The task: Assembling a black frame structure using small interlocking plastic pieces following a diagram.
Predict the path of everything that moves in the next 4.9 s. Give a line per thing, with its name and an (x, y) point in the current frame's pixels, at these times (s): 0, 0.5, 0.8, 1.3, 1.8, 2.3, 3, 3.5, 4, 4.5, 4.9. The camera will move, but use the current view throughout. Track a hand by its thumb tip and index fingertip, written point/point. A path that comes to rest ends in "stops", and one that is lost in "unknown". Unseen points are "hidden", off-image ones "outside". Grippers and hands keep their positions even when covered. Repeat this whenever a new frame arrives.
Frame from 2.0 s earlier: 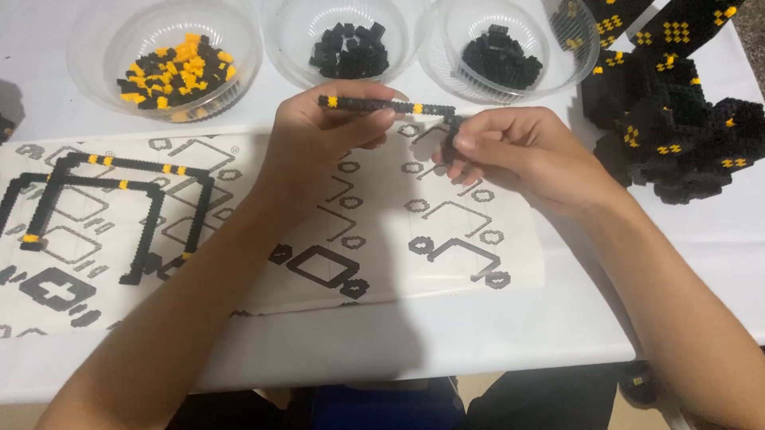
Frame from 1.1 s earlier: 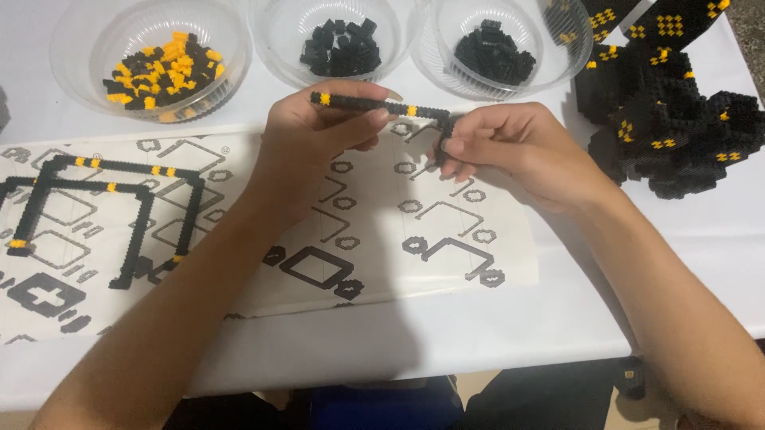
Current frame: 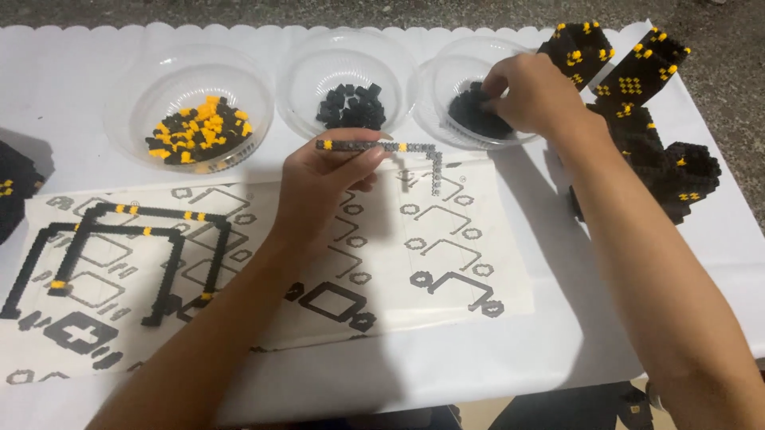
L-shaped black and yellow brick frame: (394, 147) (384, 134) (387, 135) (393, 136) (378, 178) (366, 172) (368, 173) (360, 167) stops
small black brick piece: (488, 103) (442, 136) (440, 142) (430, 180) hidden hidden hidden hidden hidden hidden hidden
left hand: (379, 153)/(378, 140) (365, 142)/(368, 129) (367, 144)/(375, 150) (375, 145)/(381, 147) (431, 195)/(432, 188) (416, 182)/(423, 179) (414, 188)/(415, 182) (408, 181)/(410, 171) (413, 185)/(414, 175) stops
right hand: (489, 105)/(489, 97) (449, 150)/(441, 136) (451, 149)/(442, 139) (428, 183)/(419, 188) (425, 205)/(415, 216) (418, 206)/(407, 187) (417, 213)/(408, 200) (417, 221)/(410, 190) (423, 217)/(420, 177) stops

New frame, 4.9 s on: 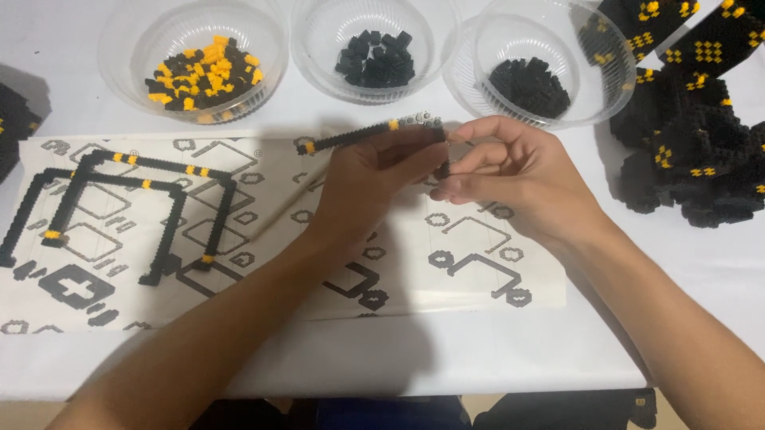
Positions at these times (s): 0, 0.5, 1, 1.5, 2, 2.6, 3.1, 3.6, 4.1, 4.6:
L-shaped black and yellow brick frame: (387, 127) (388, 127) (388, 127) (392, 131) (397, 135) (399, 185) stops
small white mallet: (288, 201) (288, 201) (288, 201) (288, 201) (288, 201) (284, 191) (380, 221) (388, 226) (367, 175) (380, 157)
left hand: (442, 153)/(443, 139) (442, 154)/(443, 138) (442, 153)/(443, 141) (451, 157)/(454, 150) (441, 220)/(423, 176) (257, 211)/(253, 179) (326, 271)/(351, 248) (342, 292)/(372, 233) (327, 243)/(354, 188) (338, 234)/(364, 174)
right hand: (452, 189)/(451, 141) (452, 189)/(448, 139) (453, 191)/(447, 140) (455, 174)/(453, 140) (462, 171)/(452, 141) (444, 256)/(429, 160) (439, 249)/(414, 165) (441, 253)/(417, 164) (436, 260)/(411, 156) (431, 256)/(420, 143)

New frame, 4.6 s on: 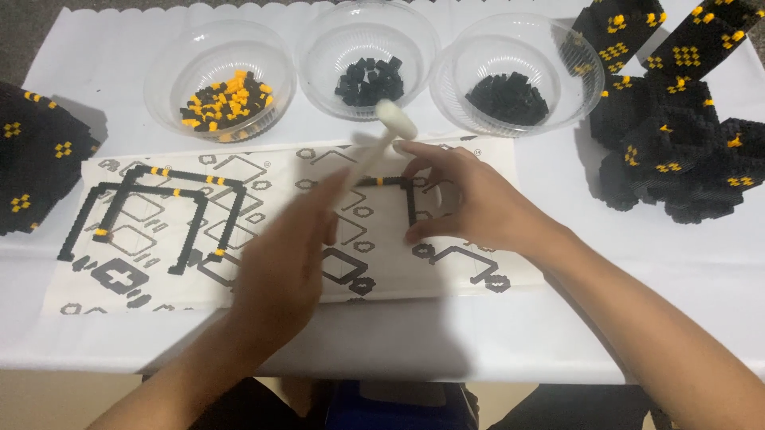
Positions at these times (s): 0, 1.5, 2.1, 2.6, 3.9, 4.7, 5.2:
L-shaped black and yellow brick frame: (375, 182) (371, 183) (370, 182) (370, 183) (372, 183) (381, 182) (398, 156)
small white mallet: (366, 162) (308, 190) (286, 197) (283, 196) (376, 223) (330, 210) (323, 223)
left hand: (321, 222)/(342, 173) (262, 247)/(287, 197) (230, 268)/(265, 199) (230, 262)/(263, 204) (329, 279)/(357, 226) (262, 260)/(303, 216) (369, 168)/(379, 126)
right hand: (406, 245)/(397, 149) (408, 244)/(398, 144) (407, 243)/(395, 148) (407, 242)/(397, 148) (413, 247)/(398, 147) (421, 243)/(404, 147) (434, 204)/(415, 132)

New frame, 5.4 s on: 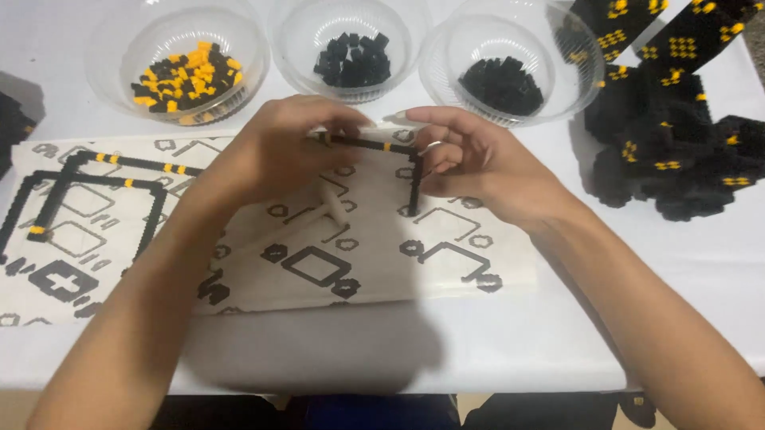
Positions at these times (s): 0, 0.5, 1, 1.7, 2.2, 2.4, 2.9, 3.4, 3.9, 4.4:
L-shaped black and yellow brick frame: (380, 146) (384, 137) (382, 136) (383, 134) (390, 140) (391, 140) (390, 141) (387, 140) (386, 132) (387, 131)
left hand: (353, 159)/(362, 130) (354, 136)/(364, 127) (355, 134)/(360, 128) (355, 132)/(362, 124) (362, 138)/(369, 130) (362, 139)/(369, 130) (362, 140)/(370, 132) (358, 136)/(363, 130) (358, 131)/(363, 124) (358, 138)/(366, 125)
right hand: (428, 193)/(406, 119) (431, 173)/(407, 135) (434, 166)/(410, 136) (436, 162)/(417, 137) (445, 145)/(441, 147) (446, 136)/(441, 146) (436, 138)/(426, 158) (438, 139)/(423, 156) (436, 141)/(432, 168) (422, 139)/(414, 158)

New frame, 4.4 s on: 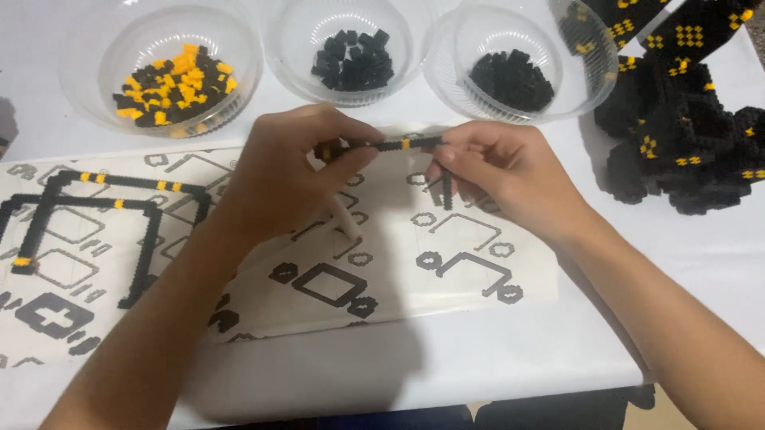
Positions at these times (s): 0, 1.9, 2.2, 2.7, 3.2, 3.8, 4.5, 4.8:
L-shaped black and yellow brick frame: (399, 145) (386, 163) (401, 172) (432, 191) (418, 158) (443, 160) (474, 150) (472, 149)
left hand: (368, 153)/(377, 139) (371, 161)/(381, 162) (397, 176)/(408, 139) (438, 185)/(443, 165) (408, 162)/(421, 137) (400, 199)/(417, 190) (389, 209)/(410, 188) (395, 217)/(399, 197)
right hand: (439, 152)/(429, 172) (303, 4)/(357, 24) (452, 135)/(445, 136) (433, 184)/(431, 137) (445, 181)/(411, 192) (442, 225)/(420, 213) (440, 219)/(420, 208) (437, 221)/(431, 211)

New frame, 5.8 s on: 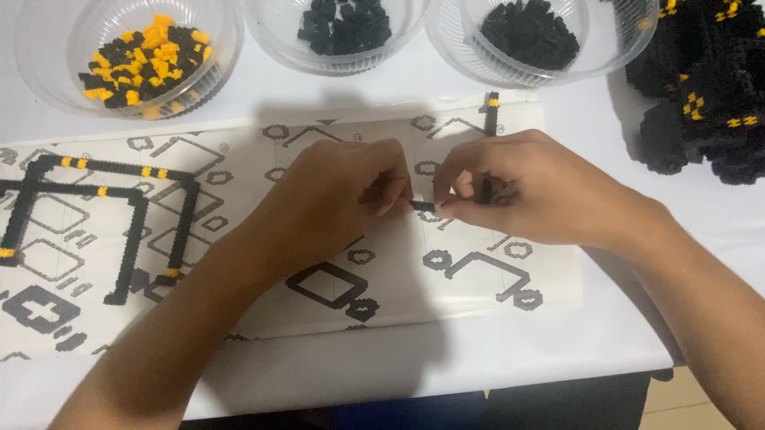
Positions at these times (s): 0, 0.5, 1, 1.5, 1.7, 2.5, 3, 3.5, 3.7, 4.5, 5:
L-shaped black and yellow brick frame: (491, 128) (491, 129) (488, 125) (489, 123) (489, 123) (485, 122) (486, 125) (486, 125) (484, 126) (479, 121) (429, 185)
small white mallet: hidden hidden (330, 226) (370, 194) (370, 197) (394, 187) (397, 184) (399, 186) (400, 188) (367, 155) (369, 149)
left hand: (382, 190)/(383, 201) (392, 201)/(400, 207) (343, 242)/(298, 241) (386, 195)/(396, 191) (388, 200)/(387, 200) (402, 198)/(399, 184) (415, 197)/(399, 181) (418, 196)/(397, 188) (420, 197)/(399, 191) (385, 164)/(368, 170) (376, 158)/(368, 163)
right hand: (443, 213)/(441, 203) (444, 212)/(443, 210) (448, 205)/(448, 203) (446, 206)/(449, 197) (449, 206)/(448, 197) (448, 204)/(446, 202) (452, 203)/(445, 204) (451, 204)/(442, 205) (445, 209)/(441, 203) (456, 218)/(441, 191) (467, 230)/(450, 233)

